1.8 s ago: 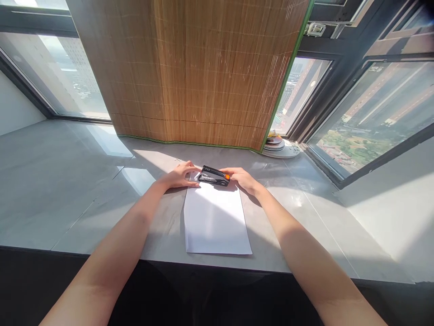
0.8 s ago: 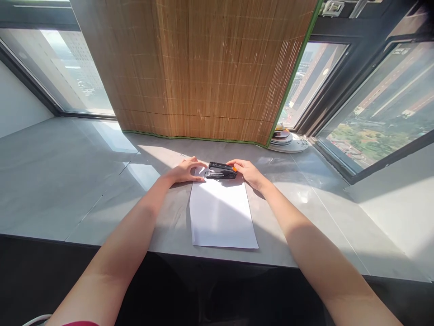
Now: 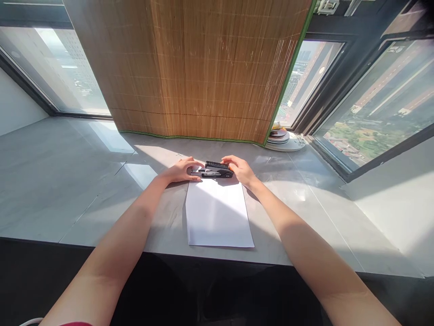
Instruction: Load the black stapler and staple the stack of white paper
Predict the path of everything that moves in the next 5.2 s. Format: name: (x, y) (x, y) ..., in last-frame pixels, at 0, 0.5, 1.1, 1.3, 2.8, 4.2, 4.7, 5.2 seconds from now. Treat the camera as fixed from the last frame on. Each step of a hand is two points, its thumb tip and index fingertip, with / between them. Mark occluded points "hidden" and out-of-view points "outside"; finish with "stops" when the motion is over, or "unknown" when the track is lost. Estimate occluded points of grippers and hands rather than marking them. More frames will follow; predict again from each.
black stapler with orange button: (218, 169) (220, 166) (213, 161) (211, 162) (217, 172) (217, 172) (216, 168) (215, 168)
left hand: (202, 181)/(203, 168) (201, 180)/(204, 166) (195, 160)/(199, 160) unknown
right hand: (229, 166)/(221, 162) (222, 172)/(221, 166) (225, 168)/(213, 165) (222, 169)/(211, 170) (213, 171)/(212, 171) (235, 156)/(232, 158) (216, 170)/(213, 163) (217, 171)/(213, 164)

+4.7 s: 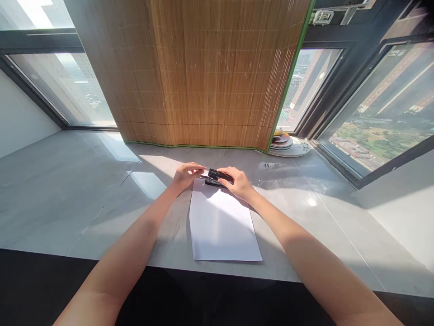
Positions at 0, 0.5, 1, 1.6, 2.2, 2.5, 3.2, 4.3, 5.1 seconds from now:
black stapler with orange button: (218, 177) (218, 177) (218, 177) (218, 178) (219, 178) (219, 179) (216, 187) (248, 167) (241, 171)
stack of white paper: (222, 221) (222, 221) (222, 221) (222, 221) (222, 221) (222, 221) (222, 221) (221, 210) (211, 212)
left hand: (205, 170)/(206, 169) (208, 179)/(207, 176) (206, 180)/(206, 176) (204, 179)/(203, 176) (198, 178)/(199, 173) (206, 181)/(205, 175) (213, 193)/(210, 178) (199, 169)/(198, 173) (194, 172)/(195, 175)
right hand: (219, 179)/(216, 172) (219, 180)/(216, 173) (220, 180)/(216, 173) (220, 180)/(216, 173) (220, 180)/(216, 173) (221, 179)/(217, 172) (217, 186)/(211, 180) (252, 166)/(247, 160) (241, 167)/(235, 164)

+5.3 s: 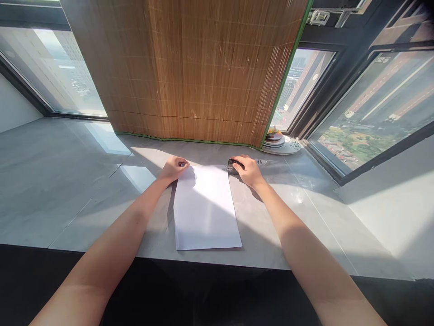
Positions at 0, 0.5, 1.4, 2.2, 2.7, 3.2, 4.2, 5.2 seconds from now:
black stapler with orange button: (234, 167) (232, 165) (229, 166) (235, 164) (222, 165) (212, 179) (261, 181) (261, 181)
stack of white paper: (205, 206) (208, 207) (211, 207) (210, 208) (210, 208) (214, 209) (212, 207) (261, 206)
left hand: (189, 164)/(189, 168) (193, 165)/(192, 169) (193, 165)/(192, 169) (194, 166)/(193, 170) (194, 166)/(193, 171) (192, 158)/(192, 165) (178, 163)/(179, 165) (179, 163)/(178, 165)
right hand: (234, 163)/(229, 160) (230, 162)/(225, 160) (229, 165)/(224, 166) (236, 168)/(229, 158) (221, 166)/(220, 158) (210, 169)/(210, 169) (217, 174)/(219, 179) (285, 176)/(285, 181)

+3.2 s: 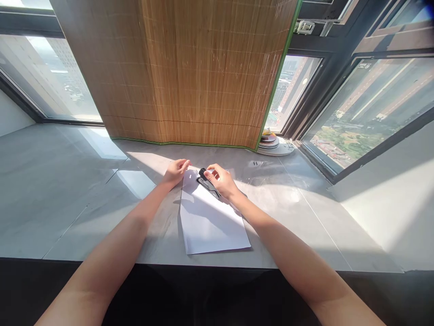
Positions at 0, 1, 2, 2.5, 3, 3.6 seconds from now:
black stapler with orange button: (209, 182) (171, 182) stops
stack of white paper: (212, 212) (210, 210) (258, 207) (260, 208) (225, 207) (176, 213)
left hand: (189, 162)/(190, 169) (175, 167)/(176, 169) (176, 167)/(175, 169) (154, 148)/(148, 161) (83, 157)/(108, 168) (85, 158)/(107, 169)
right hand: (207, 172)/(207, 173) (214, 177)/(216, 182) (280, 177)/(281, 182) (264, 167)/(261, 160) (224, 165)/(226, 157) (163, 167)/(170, 155)

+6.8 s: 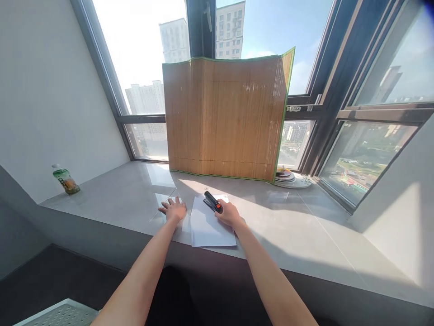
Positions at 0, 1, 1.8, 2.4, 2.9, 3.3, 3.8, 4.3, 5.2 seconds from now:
black stapler with orange button: (213, 203) (242, 206) (243, 206) (243, 206) (244, 208) (245, 208) (245, 207) (244, 207) (237, 208)
stack of white paper: (212, 222) (244, 229) (247, 231) stops
left hand: (182, 202)/(176, 198) (182, 201)/(177, 199) (223, 211)/(229, 207) (231, 217)/(230, 208) (231, 216)/(229, 208) (231, 216)/(230, 207) (231, 216)/(228, 203) (231, 217)/(228, 205) (222, 198)/(231, 199)
right hand: (216, 213)/(215, 205) (246, 215)/(248, 215) (251, 212)/(248, 207) (254, 207)/(250, 200) (256, 206)/(255, 207) (255, 206)/(259, 210) (253, 206)/(254, 204) (246, 213)/(248, 207) (246, 213)/(238, 211)

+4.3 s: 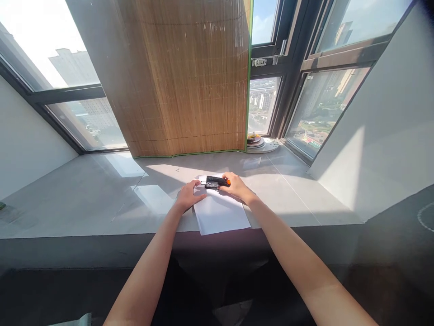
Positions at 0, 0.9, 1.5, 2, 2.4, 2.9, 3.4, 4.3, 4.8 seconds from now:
black stapler with orange button: (216, 182) (208, 184) (208, 186) (212, 180) (223, 173) (216, 184) stops
left hand: (205, 195)/(201, 183) (192, 178)/(203, 177) (197, 182)/(201, 176) (201, 183)/(202, 177) (197, 179)/(194, 176) (197, 182)/(192, 175) (214, 196)/(211, 184) (182, 177)/(181, 181) (181, 182)/(180, 186)
right hand: (219, 187)/(220, 181) (217, 188)/(210, 188) (217, 189)/(208, 190) (225, 182)/(215, 182) (228, 179)/(224, 173) (219, 188)/(217, 181) (213, 195)/(212, 194) (250, 169)/(248, 168) (246, 172)/(248, 176)

